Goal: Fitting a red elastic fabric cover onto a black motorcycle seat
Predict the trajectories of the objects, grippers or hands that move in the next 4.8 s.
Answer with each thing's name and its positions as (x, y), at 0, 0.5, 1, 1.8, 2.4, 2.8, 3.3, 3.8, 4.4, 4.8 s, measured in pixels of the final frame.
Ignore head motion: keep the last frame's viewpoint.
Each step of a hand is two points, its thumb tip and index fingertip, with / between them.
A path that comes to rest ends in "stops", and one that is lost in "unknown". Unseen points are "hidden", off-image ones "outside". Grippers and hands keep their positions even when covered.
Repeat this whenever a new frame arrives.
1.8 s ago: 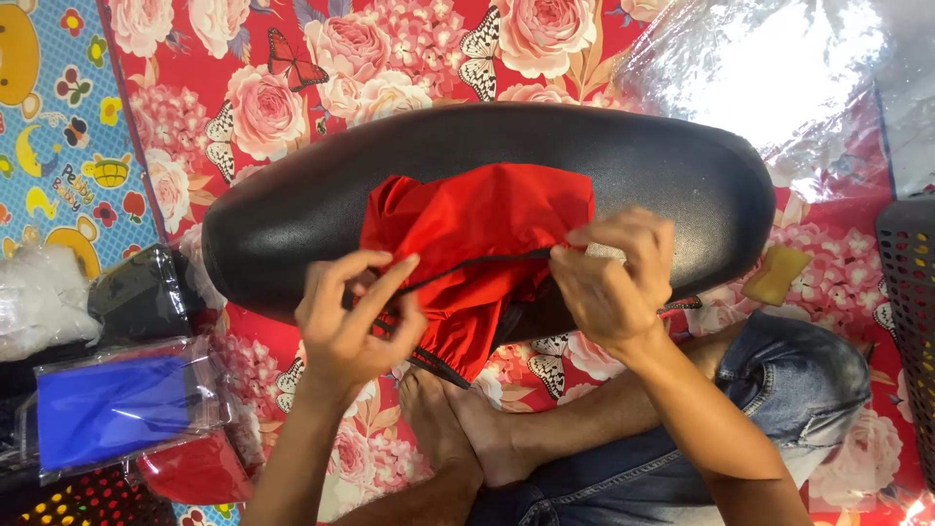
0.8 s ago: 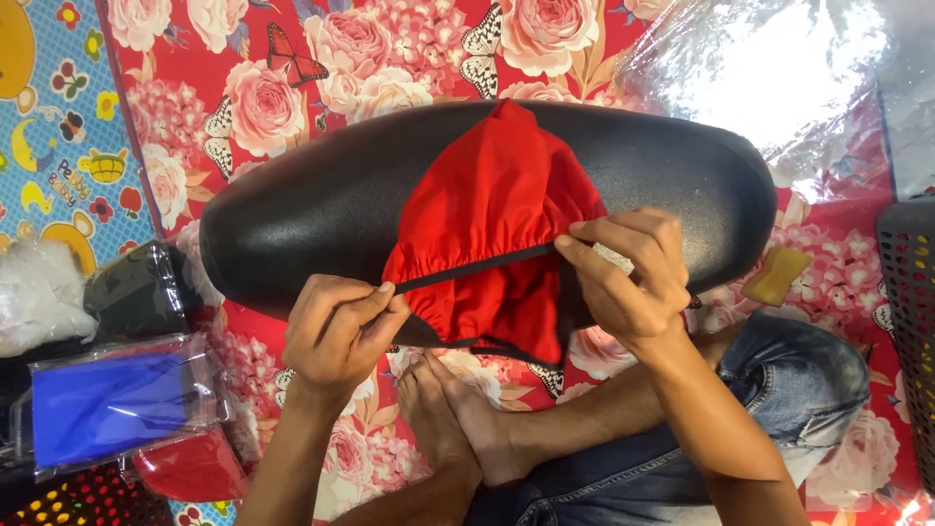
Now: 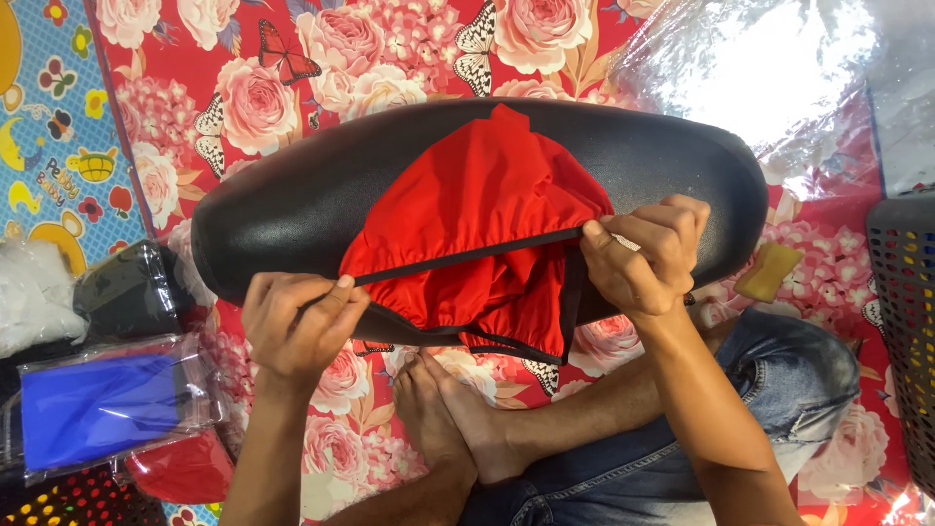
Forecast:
red elastic seat cover: (482, 237) (489, 238) (492, 242) (493, 242) (490, 241) (477, 246) (436, 309) (475, 396) outside (439, 507)
left hand: (346, 277)/(348, 280) (396, 264)/(401, 255) (389, 259)/(402, 273) (425, 281)/(424, 263) (460, 288)/(434, 267) (420, 269)/(422, 285) (309, 329)/(311, 351) (377, 384)/(348, 433) (222, 520)/(220, 525) (211, 481)/(203, 499)
right hand: (585, 219)/(586, 232) (524, 232)/(520, 223) (565, 212)/(560, 244) (548, 231)/(545, 250) (536, 258)/(546, 269) (532, 237)/(536, 252) (635, 249)/(596, 257) (518, 315)/(527, 284) (619, 460)/(603, 465) (612, 397)/(606, 412)

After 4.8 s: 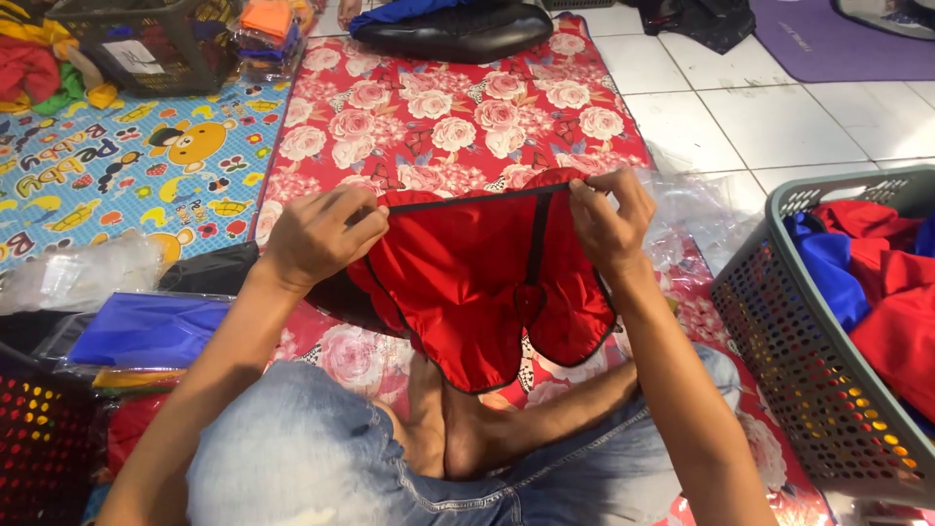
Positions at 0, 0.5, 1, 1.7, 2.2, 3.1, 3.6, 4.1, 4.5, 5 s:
red elastic seat cover: (482, 275) (473, 248) (477, 239) (478, 214) (477, 214) (483, 209) (482, 204) (481, 203) (479, 221) (481, 219)
left hand: (386, 205)/(367, 223) (412, 189)/(402, 209) (442, 251)/(435, 237) (449, 199)/(451, 208) (423, 215)/(424, 225) (428, 215)/(432, 216) (443, 203)/(443, 212) (450, 202)/(449, 206) (451, 210)/(453, 214) (453, 213)/(454, 213)
right hand: (577, 178)/(575, 186) (546, 188)/(546, 198) (524, 229)/(522, 236) (526, 235)/(523, 240) (536, 229)/(533, 234) (533, 219)/(532, 232) (512, 223)/(516, 226) (496, 224)/(492, 221) (518, 236)/(510, 250) (517, 232)/(511, 246)

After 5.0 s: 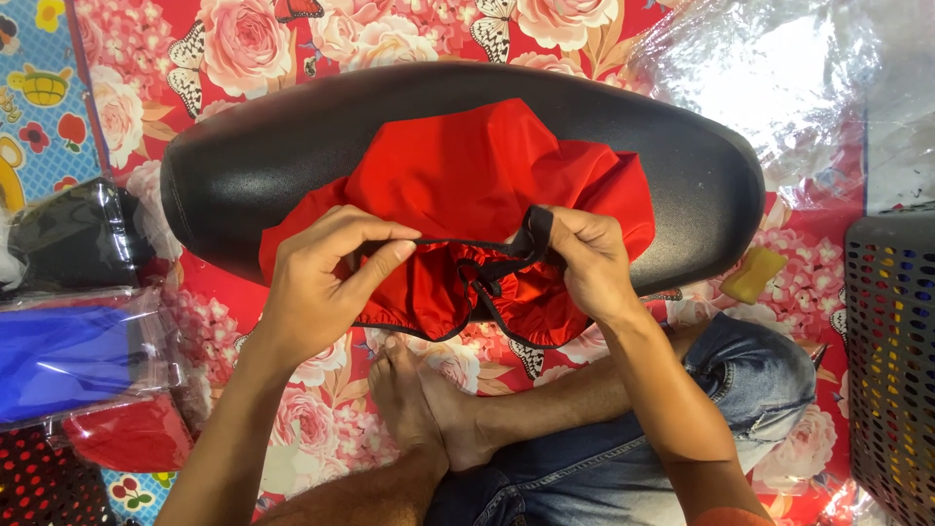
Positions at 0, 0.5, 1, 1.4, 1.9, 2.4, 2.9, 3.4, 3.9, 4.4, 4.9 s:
left hand: (407, 242)/(410, 238) (407, 276)/(412, 244) (490, 251)/(490, 252) (431, 240)/(434, 256) (390, 236)/(391, 252) (394, 241)/(403, 258) (454, 228)/(454, 231) (411, 234)/(412, 251) (434, 229)/(432, 226) (423, 218)/(429, 237) (435, 238)/(453, 213)
right hand: (541, 216)/(528, 251) (526, 234)/(532, 251) (524, 255)/(527, 273) (582, 205)/(579, 230) (619, 191)/(625, 213) (598, 203)/(602, 218) (582, 211)/(581, 237) (639, 195)/(630, 211) (537, 232)/(533, 229) (556, 207)/(558, 241) (551, 228)/(555, 243)

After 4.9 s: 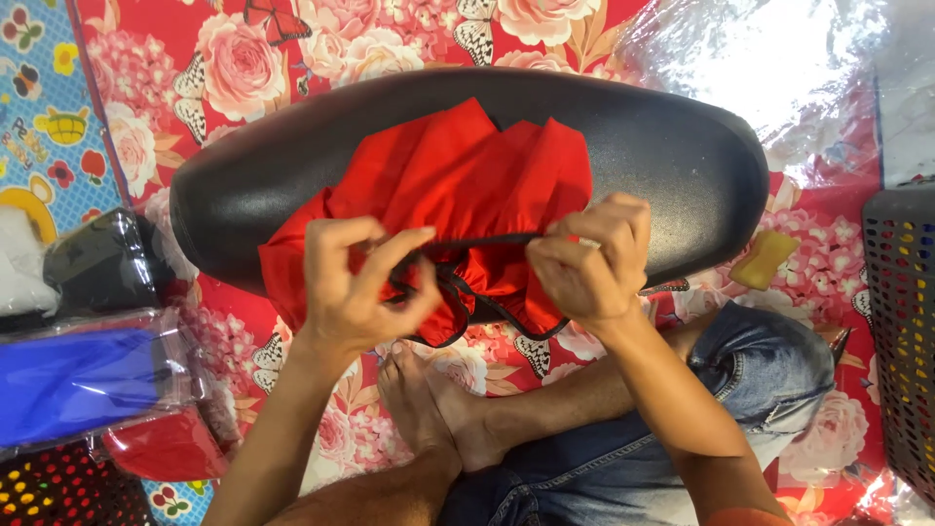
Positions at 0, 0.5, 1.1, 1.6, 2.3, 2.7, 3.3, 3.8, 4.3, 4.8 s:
left hand: (419, 246)/(428, 221) (435, 240)/(442, 252) (408, 251)/(413, 252) (425, 231)/(437, 224) (406, 218)/(416, 239) (401, 225)/(427, 222) (450, 236)/(452, 241) (407, 247)/(410, 245) (434, 234)/(438, 225) (406, 223)/(416, 235)
right hand: (530, 226)/(538, 240) (530, 217)/(534, 233) (597, 193)/(600, 210) (570, 188)/(569, 188) (568, 191)/(560, 221) (551, 203)/(546, 197) (539, 213)/(552, 237) (594, 180)/(597, 195) (538, 208)/(537, 197) (563, 194)/(554, 223)

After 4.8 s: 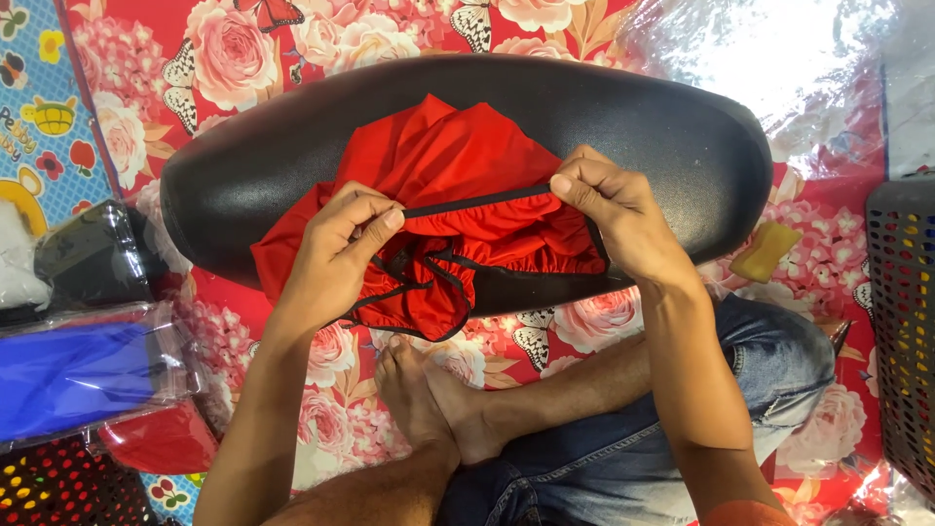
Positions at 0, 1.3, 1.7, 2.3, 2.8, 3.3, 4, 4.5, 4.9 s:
left hand: (397, 212)/(409, 225) (419, 204)/(427, 214) (405, 195)/(406, 219) (415, 196)/(419, 213) (438, 233)/(444, 232) (380, 200)/(390, 216) (417, 208)/(423, 224) (370, 195)/(379, 224) (429, 212)/(436, 205)
right hand: (560, 180)/(551, 211) (563, 174)/(566, 202) (607, 151)/(617, 170) (539, 185)/(538, 214) (528, 205)/(514, 196) (541, 177)/(550, 197) (580, 166)/(579, 190) (621, 148)/(623, 171) (548, 189)/(548, 180)

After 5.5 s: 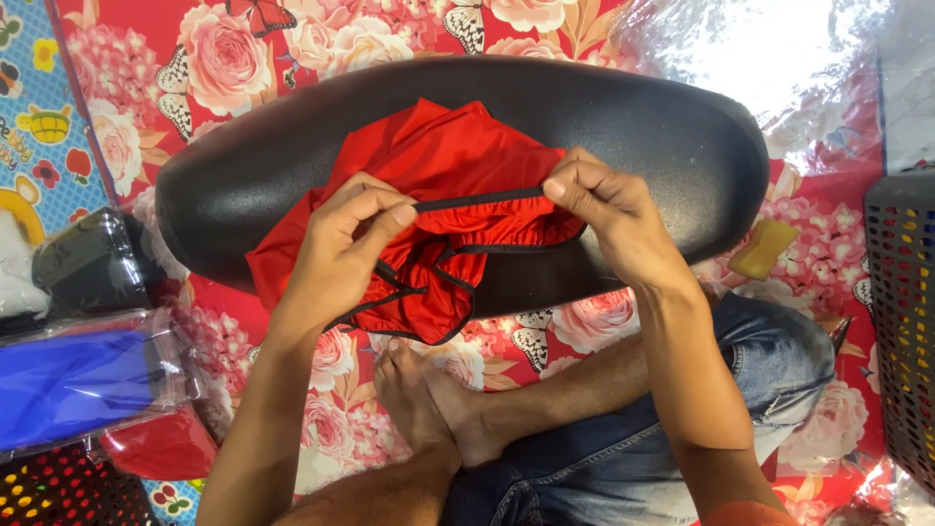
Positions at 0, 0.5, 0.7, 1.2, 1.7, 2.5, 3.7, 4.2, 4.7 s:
red elastic seat cover: (424, 209) (417, 205) (414, 199) (443, 204) (458, 206) (443, 218) (435, 211) (493, 221) (495, 233)
left hand: (409, 208)/(420, 217) (443, 243)/(417, 206) (481, 240)/(477, 238) (401, 224)/(407, 231) (371, 198)/(382, 218) (394, 203)/(408, 225) (444, 230)/(457, 231) (405, 221)/(406, 240) (397, 223)/(398, 244)
right hand: (548, 179)/(547, 217) (532, 201)/(543, 217) (515, 238)/(519, 243) (576, 167)/(572, 188) (606, 138)/(601, 146) (558, 176)/(553, 192) (516, 223)/(514, 230) (593, 166)/(586, 195) (584, 163)/(579, 187)

